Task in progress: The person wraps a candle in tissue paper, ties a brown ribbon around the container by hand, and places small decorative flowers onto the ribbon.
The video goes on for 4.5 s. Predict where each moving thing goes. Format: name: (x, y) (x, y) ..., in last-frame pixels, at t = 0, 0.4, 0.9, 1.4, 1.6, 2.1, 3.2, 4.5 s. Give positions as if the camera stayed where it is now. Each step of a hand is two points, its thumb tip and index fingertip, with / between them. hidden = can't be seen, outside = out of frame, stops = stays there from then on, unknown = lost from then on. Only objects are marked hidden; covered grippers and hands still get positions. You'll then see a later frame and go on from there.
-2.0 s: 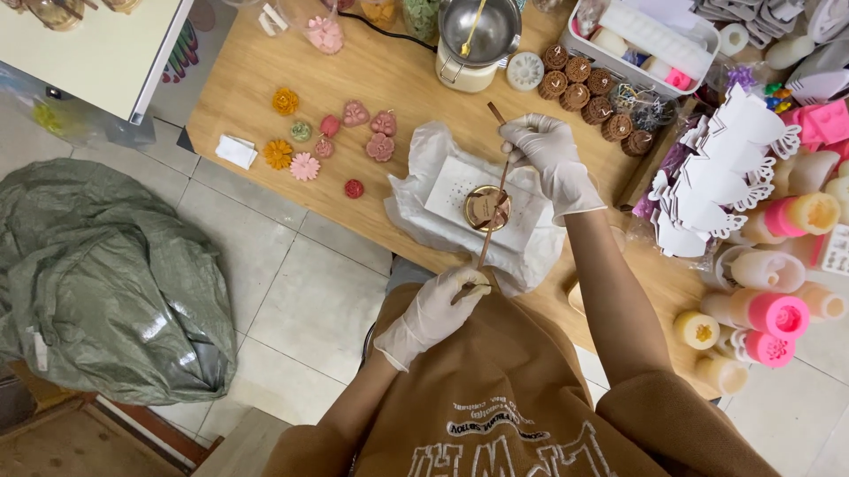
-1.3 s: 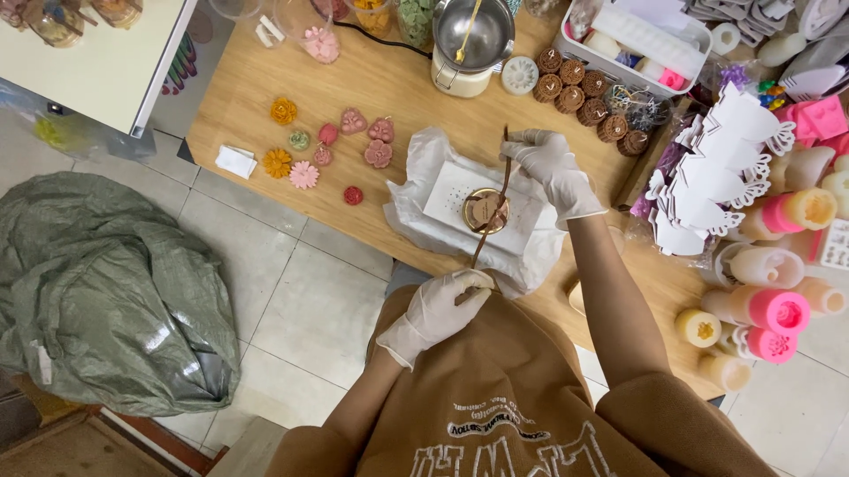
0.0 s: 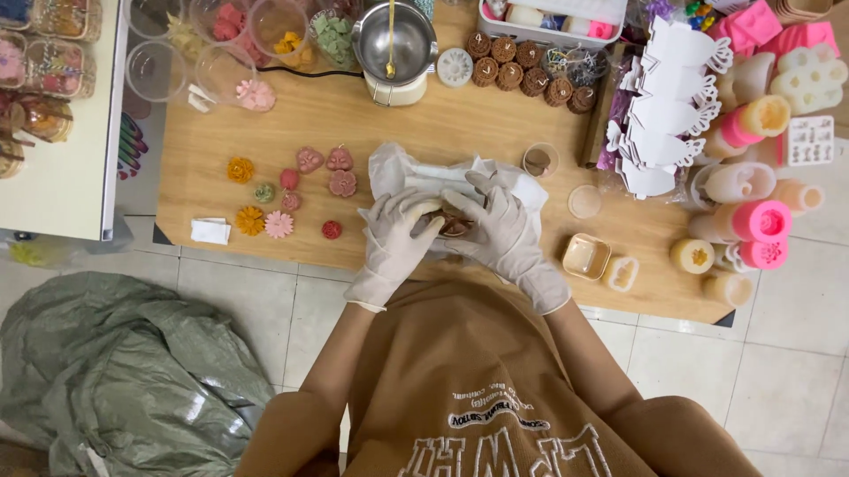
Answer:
brown ribbon: (452, 225) (462, 216) (465, 221) (469, 220) (467, 222) (468, 220) (474, 218) (471, 212)
left hand: (440, 221)/(436, 205) (450, 235)/(439, 229) (446, 244)/(438, 242) (445, 220)/(456, 211) (448, 217)/(456, 210) (462, 214)/(454, 203) (457, 219)/(461, 213) (459, 219)/(458, 211)
right hand: (444, 243)/(451, 189) (460, 235)/(461, 198) (490, 227)/(497, 214) (487, 234)/(481, 209) (485, 222)/(479, 211) (486, 208)/(482, 205) (476, 215)/(470, 203) (472, 222)/(472, 208)

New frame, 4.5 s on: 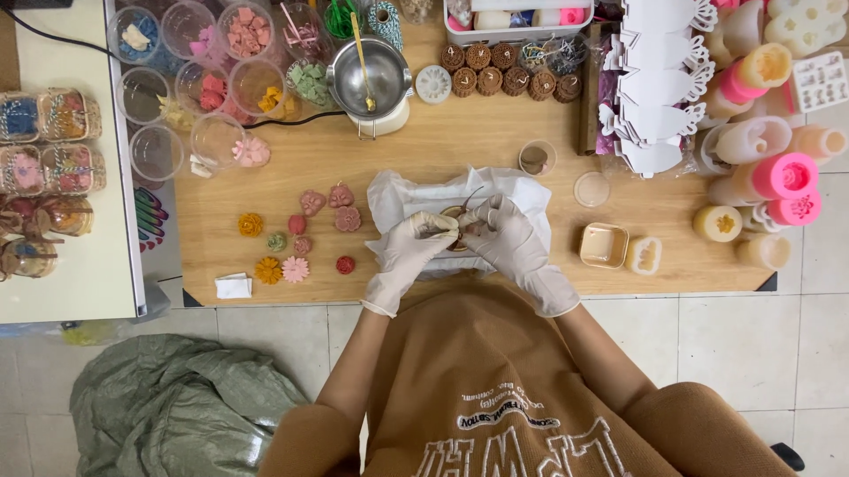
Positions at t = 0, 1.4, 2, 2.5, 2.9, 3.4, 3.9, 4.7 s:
left hand: (453, 236)/(451, 228) (448, 235)/(444, 234) (451, 235)/(445, 234) (448, 239)/(443, 235) (439, 238)/(436, 237) (441, 239)/(437, 236) (445, 244)/(439, 221) (437, 273)/(441, 258)
right hand: (465, 238)/(463, 224) (462, 234)/(460, 223) (466, 238)/(460, 222) (480, 238)/(484, 231) (488, 232)/(489, 230) (495, 227)/(497, 228) (493, 228)/(494, 222) (462, 263)/(456, 214)

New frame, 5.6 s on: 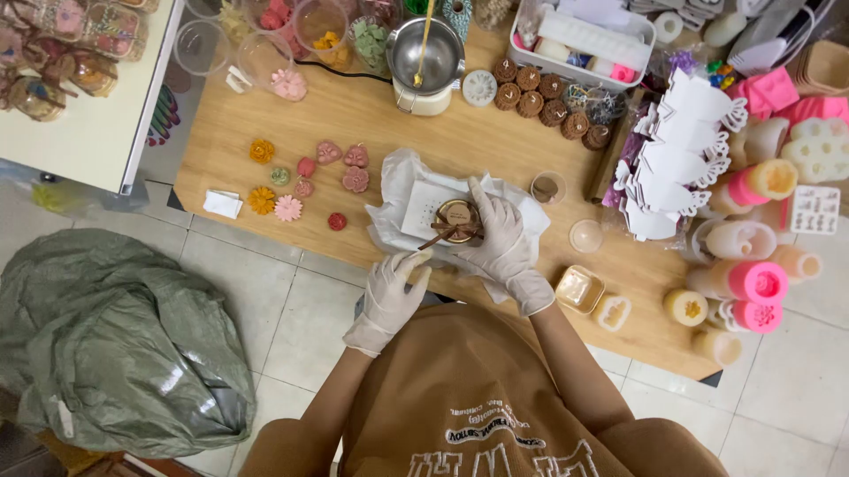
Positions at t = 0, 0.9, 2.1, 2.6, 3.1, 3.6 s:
round candle jar with gold lid and kraft label: (458, 221) (294, 207) (49, 161) outside outside (58, 141)
brown ribbon: (452, 231) (338, 214) (109, 164) (71, 161) (85, 152) (140, 160)
left hand: (426, 272)/(427, 253) (290, 231)/(319, 209) (108, 156)/(140, 154) (64, 153)/(98, 144) (71, 145)/(114, 144) (126, 146)/(154, 160)
right hand: (448, 250)/(475, 178) (327, 233)/(349, 152) (114, 189)/(62, 116) (71, 193)/(36, 109) (82, 187)/(24, 100) (125, 184)/(105, 105)

